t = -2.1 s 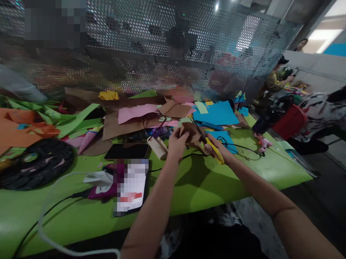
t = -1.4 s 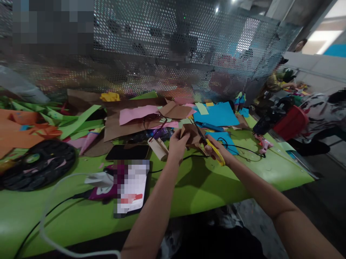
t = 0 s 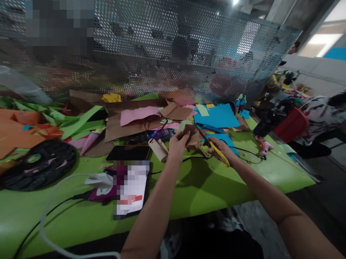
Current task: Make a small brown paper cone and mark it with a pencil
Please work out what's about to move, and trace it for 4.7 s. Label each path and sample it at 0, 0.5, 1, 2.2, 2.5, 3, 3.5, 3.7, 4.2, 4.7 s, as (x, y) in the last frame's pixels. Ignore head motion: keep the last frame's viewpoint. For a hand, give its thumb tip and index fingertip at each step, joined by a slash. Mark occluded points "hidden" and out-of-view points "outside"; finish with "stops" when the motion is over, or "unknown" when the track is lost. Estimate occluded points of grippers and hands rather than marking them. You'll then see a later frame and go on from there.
yellow-handled scissors: (212, 146) (215, 147) (218, 147) (220, 140) (213, 145) (213, 145) (213, 145) (213, 145) (223, 123) (216, 119)
right hand: (204, 151)/(206, 147) (206, 152)/(208, 146) (211, 152)/(212, 147) (213, 143)/(213, 140) (204, 147)/(207, 145) (204, 146)/(208, 146) (203, 148)/(209, 146) (203, 148)/(209, 146) (218, 123)/(223, 121) (214, 119)/(211, 120)

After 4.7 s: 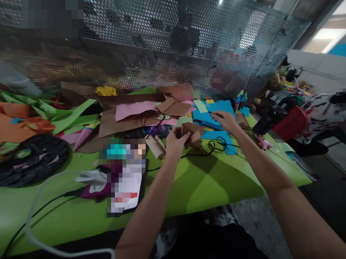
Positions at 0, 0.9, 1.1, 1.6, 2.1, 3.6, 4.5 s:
yellow-handled scissors: (215, 116) (227, 122) stops
fan-shaped brown paper piece: (189, 132) (195, 182) (192, 171) (198, 165) (201, 165) (205, 162) (207, 162)
left hand: (191, 132)/(186, 130) (192, 174)/(190, 162) (187, 167)/(185, 159) (194, 168)/(193, 162) (198, 170)/(195, 162) (201, 171)/(199, 167) (200, 170)/(200, 178)
right hand: (212, 116)/(210, 116) (194, 149)/(191, 149) (197, 143)/(191, 140) (203, 169)/(202, 169) (205, 171)/(207, 169) (210, 158)/(211, 159) (212, 157)/(214, 158)

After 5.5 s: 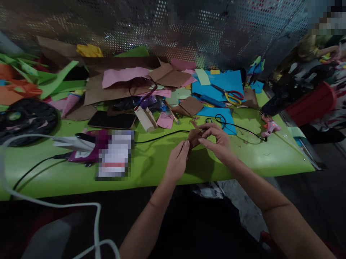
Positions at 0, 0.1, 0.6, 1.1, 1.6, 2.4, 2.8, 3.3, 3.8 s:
fan-shaped brown paper piece: (195, 137) (195, 137) (193, 140) (195, 142) (195, 141) (193, 144) (192, 148) (195, 150) (194, 158)
left hand: (191, 140)/(188, 154) (191, 140)/(188, 153) (191, 144)/(193, 152) (193, 146)/(191, 155) (187, 144)/(185, 154) (187, 141)/(187, 148) (183, 153)/(183, 146) (196, 168)/(194, 151) (195, 169)/(194, 152)
right hand: (199, 139)/(204, 141) (199, 139)/(204, 141) (198, 139)/(201, 139) (197, 140)/(200, 143) (201, 136)/(205, 140) (199, 141)/(204, 143) (199, 143)/(202, 146) (199, 145)/(202, 147) (193, 172)/(190, 148)

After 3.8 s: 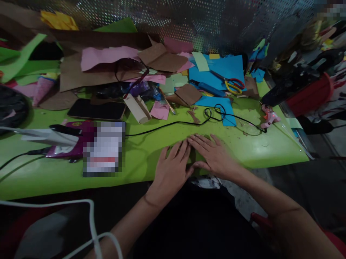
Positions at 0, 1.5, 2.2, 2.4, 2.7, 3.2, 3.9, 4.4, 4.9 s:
fan-shaped brown paper piece: (192, 151) (183, 148) (184, 148) (184, 148) (184, 148) (184, 147) (184, 147) (187, 147) (193, 141)
left hand: (193, 162)/(192, 145) (177, 158)/(178, 148) (176, 162)/(180, 149) (176, 161)/(180, 150) (176, 162)/(180, 149) (176, 166)/(179, 151) (180, 164)/(181, 149) (188, 165)/(188, 151) (190, 163)/(191, 147)
right hand: (191, 165)/(188, 140) (191, 146)/(187, 141) (191, 145)/(189, 146) (190, 144)/(190, 147) (190, 144)/(191, 147) (190, 143)/(190, 147) (191, 143)/(191, 146) (190, 143)/(191, 144) (201, 142)/(195, 134)

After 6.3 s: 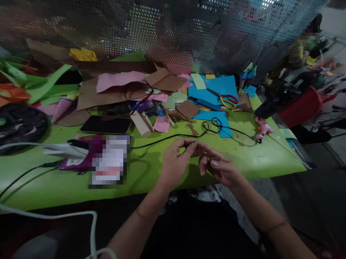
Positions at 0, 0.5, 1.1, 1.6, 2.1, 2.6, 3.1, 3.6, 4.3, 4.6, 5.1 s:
fan-shaped brown paper piece: (196, 150) (195, 150) (192, 152) (192, 153) (190, 152) (193, 153) (194, 152) (197, 151) (183, 150) (149, 143) (160, 142)
left hand: (195, 144)/(197, 145) (195, 143)/(198, 144) (191, 147)/(192, 148) (190, 148)/(192, 150) (187, 149)/(186, 153) (175, 171)/(177, 165) (183, 161)/(187, 151) (188, 168)/(191, 162) (178, 155)/(179, 156) (141, 153)/(142, 155) (155, 151)/(157, 150)
right hand: (210, 164)/(195, 145) (215, 153)/(195, 141) (201, 168)/(194, 150) (206, 161)/(192, 149) (203, 161)/(191, 146) (205, 152)/(201, 139) (203, 156)/(197, 143) (210, 152)/(202, 155) (206, 155)/(198, 150) (167, 229)/(158, 193) (174, 221)/(163, 201)

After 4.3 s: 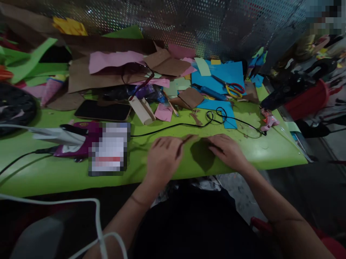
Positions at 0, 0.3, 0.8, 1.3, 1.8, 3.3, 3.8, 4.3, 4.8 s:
fan-shaped brown paper piece: (187, 139) (152, 129) (163, 129) (191, 139) stops
pink hot glue gun: (269, 120) (269, 120) (269, 120) (272, 121) (269, 121) (242, 135) (228, 139) (229, 139) (230, 141)
left hand: (182, 144)/(183, 145) (143, 140)/(145, 142) (158, 139)/(160, 138) (191, 154)/(193, 145) (185, 156)/(191, 148) (181, 156)/(191, 149) (184, 154)/(190, 149) (189, 138)/(192, 135) (193, 135)/(191, 139)
right hand: (210, 145)/(201, 140) (171, 215)/(161, 181) (178, 208)/(166, 189) (275, 123)/(273, 125) (264, 125)/(274, 124) (237, 142)/(233, 137) (224, 148)/(216, 140) (225, 148)/(219, 141) (226, 149)/(219, 141)

